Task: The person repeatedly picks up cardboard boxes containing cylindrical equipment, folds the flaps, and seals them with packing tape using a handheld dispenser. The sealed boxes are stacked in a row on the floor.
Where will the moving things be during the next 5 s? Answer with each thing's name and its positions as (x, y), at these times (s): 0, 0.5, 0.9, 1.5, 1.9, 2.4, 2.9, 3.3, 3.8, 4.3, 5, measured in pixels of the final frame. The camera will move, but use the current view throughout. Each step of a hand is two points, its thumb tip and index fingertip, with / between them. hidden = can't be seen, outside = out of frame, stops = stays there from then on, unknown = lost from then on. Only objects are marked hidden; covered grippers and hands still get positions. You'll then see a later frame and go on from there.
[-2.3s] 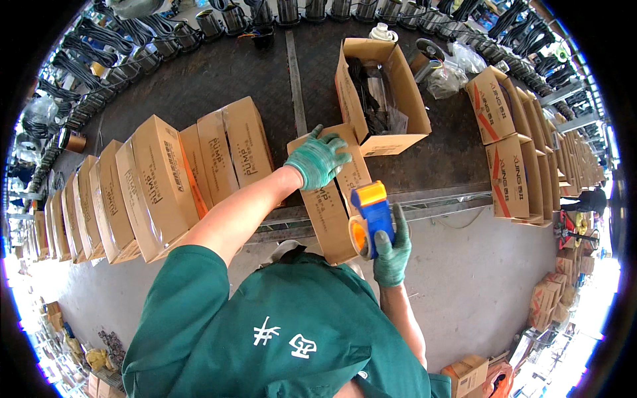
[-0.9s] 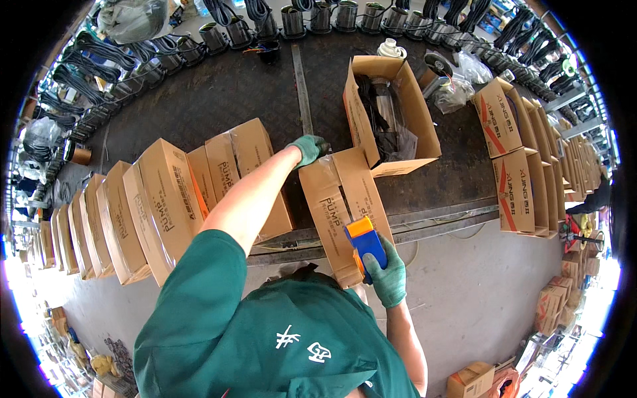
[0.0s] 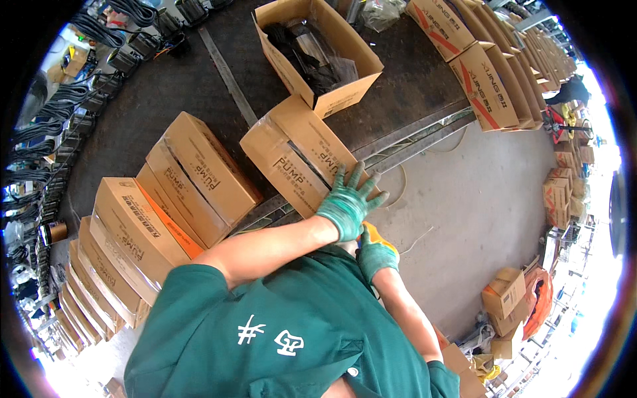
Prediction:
blue and orange tape dispenser: (376, 239) (382, 189) (356, 169) (423, 159) (417, 145) (370, 132) (381, 124) (405, 46) (374, 83) (383, 115) (386, 121)
cardboard box printed PUMP: (304, 159) (307, 172) (272, 156) (271, 150) stops
cardboard box printed PUMP: (317, 55) (317, 55) (317, 55) (321, 56) (354, 96) (350, 102) (353, 100) (353, 107) (360, 117) stops
left hand: (368, 227)/(384, 194) (288, 123)/(279, 100) (246, 97)/(233, 86) (350, 114)/(331, 112) (371, 153)/(367, 145) (311, 85)/(302, 87) (312, 95)/(304, 81) (310, 68)/(301, 58) (323, 73)/(312, 73) (325, 79)/(326, 66) (328, 78)/(323, 76)
right hand: (359, 247)/(365, 222) (364, 203)/(365, 189) (341, 193)/(347, 176) (421, 167)/(421, 151) (420, 166)/(424, 129) (372, 149)/(375, 118) (383, 139)/(387, 113) (423, 39)/(415, 30) (386, 72)/(376, 63) (390, 120)/(387, 98) (390, 126)/(386, 107)

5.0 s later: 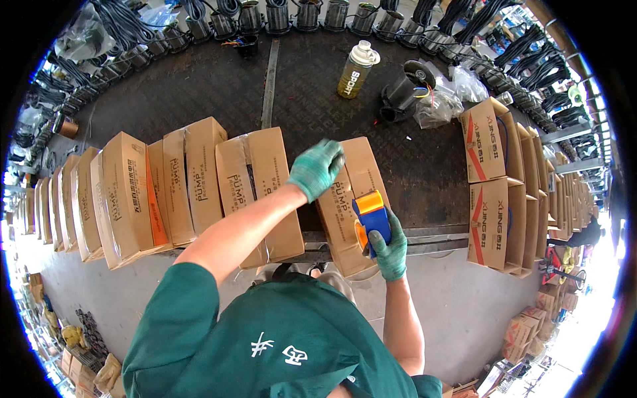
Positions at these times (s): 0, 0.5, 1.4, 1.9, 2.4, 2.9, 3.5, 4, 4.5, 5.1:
blue and orange tape dispenser: (371, 222) (368, 221) (396, 289) (375, 278) (372, 276) (374, 266) (378, 248) (378, 287) (395, 367) (485, 303)
cardboard box printed PUMP: (350, 206) (350, 206) (350, 206) (345, 194) (351, 209) (371, 259) (201, 219) (192, 210) (195, 208) (243, 219)
left hand: (343, 158)/(341, 153) (360, 186)/(361, 191) (338, 132)/(340, 119) (379, 262)/(399, 242) (351, 147)/(334, 139) (379, 194)/(360, 190) (203, 107)/(195, 114) (182, 116)/(177, 117) (183, 110)/(178, 110) (265, 143)/(259, 128)
right hand: (371, 230)/(381, 208) (367, 230)/(378, 207) (393, 296)/(406, 272) (359, 277)/(373, 262) (365, 276)/(368, 271) (392, 295)/(387, 285) (366, 271)/(368, 256) (392, 299)/(392, 277) (404, 372)/(407, 361) (478, 308)/(483, 301)

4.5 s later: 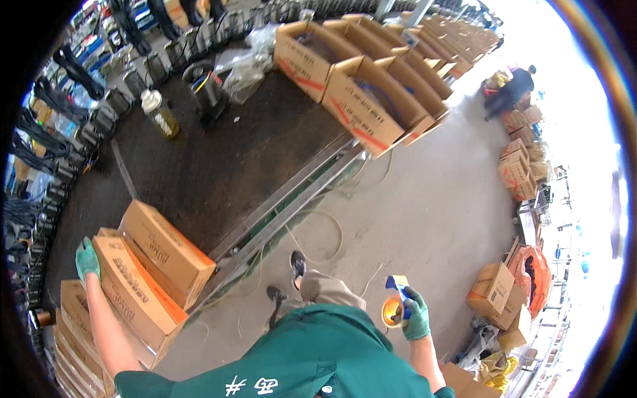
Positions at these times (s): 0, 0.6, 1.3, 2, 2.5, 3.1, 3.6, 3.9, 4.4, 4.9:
blue and orange tape dispenser: (396, 301) (427, 176) (425, 172) (405, 132) (379, 129) (390, 80) (355, 100) (341, 95) (337, 105) (334, 105)
cardboard box printed PUMP: (134, 297) (131, 273) stops
cardboard box printed XIJING: (372, 104) (372, 104) (370, 107) (355, 117) (356, 117) (352, 125) (350, 129) (345, 134) (346, 129) (346, 129)
pump motor housing with colored wires: (206, 90) (206, 90) (206, 90) (206, 90) (206, 90) (206, 90) (206, 90) (206, 90) (202, 92) (230, 171)
left hand: (85, 237)/(85, 240) (133, 215)/(125, 209) (332, 94)/(319, 92) (316, 107)/(310, 107) (320, 125)/(312, 119) (304, 100)/(295, 101) (316, 93)/(307, 96) (311, 95)/(305, 96) (214, 136)/(211, 128) (260, 209)/(254, 206)
right hand: (406, 299)/(405, 287) (423, 185)/(423, 176) (425, 182)/(422, 176) (415, 140)/(407, 134) (389, 135)/(380, 132) (401, 78)/(393, 74) (360, 95)/(351, 94) (346, 112)/(340, 98) (341, 124)/(334, 114) (338, 124)/(331, 115)

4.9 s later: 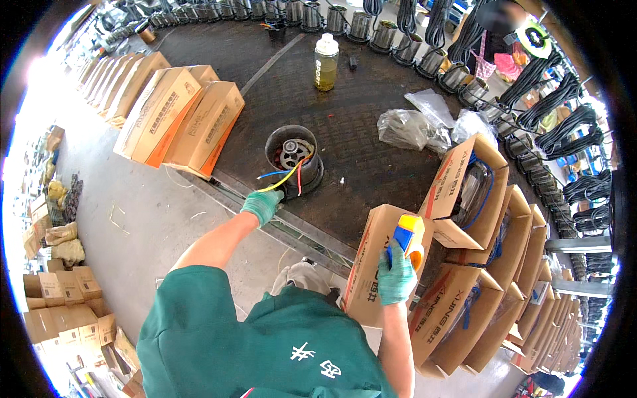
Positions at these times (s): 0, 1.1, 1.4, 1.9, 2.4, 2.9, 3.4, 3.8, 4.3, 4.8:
blue and orange tape dispenser: (406, 242) (404, 241) (404, 260) (405, 265) (403, 267) (400, 288) (397, 287) (396, 290) (400, 291) (403, 293)
pump motor housing with colored wires: (294, 160) (255, 166) (265, 169) stops
left hand: (276, 204)/(279, 196) (252, 204)/(249, 195) (340, 214)/(349, 200) (412, 193)/(402, 204) (419, 223)/(422, 210) (411, 232)/(423, 215) (412, 243)/(399, 264) (409, 248)/(404, 266) (392, 281)/(404, 273) (401, 282)/(406, 279)
right hand: (384, 255)/(391, 243) (384, 257)/(391, 245) (381, 274)/(389, 263) (381, 279)/(390, 268) (383, 281)/(395, 269) (396, 294)/(414, 283) (392, 298)/(409, 286) (391, 298)/(409, 286) (399, 300)/(412, 286) (409, 305)/(417, 287)

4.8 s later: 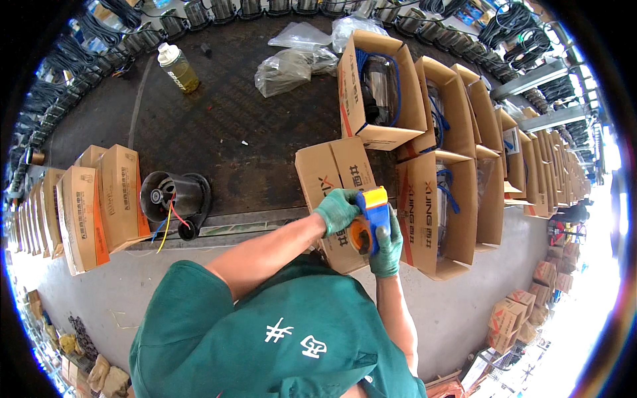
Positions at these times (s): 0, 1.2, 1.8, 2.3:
blue and orange tape dispenser: (371, 220) (376, 221) (359, 216) (358, 215)
left hand: (365, 211)/(368, 205) (367, 202)/(371, 204) (325, 121)/(324, 122) (314, 146)/(310, 140)
right hand: (382, 229)/(382, 206) (389, 229)/(393, 204) (360, 220)/(371, 200) (360, 221)/(368, 203)

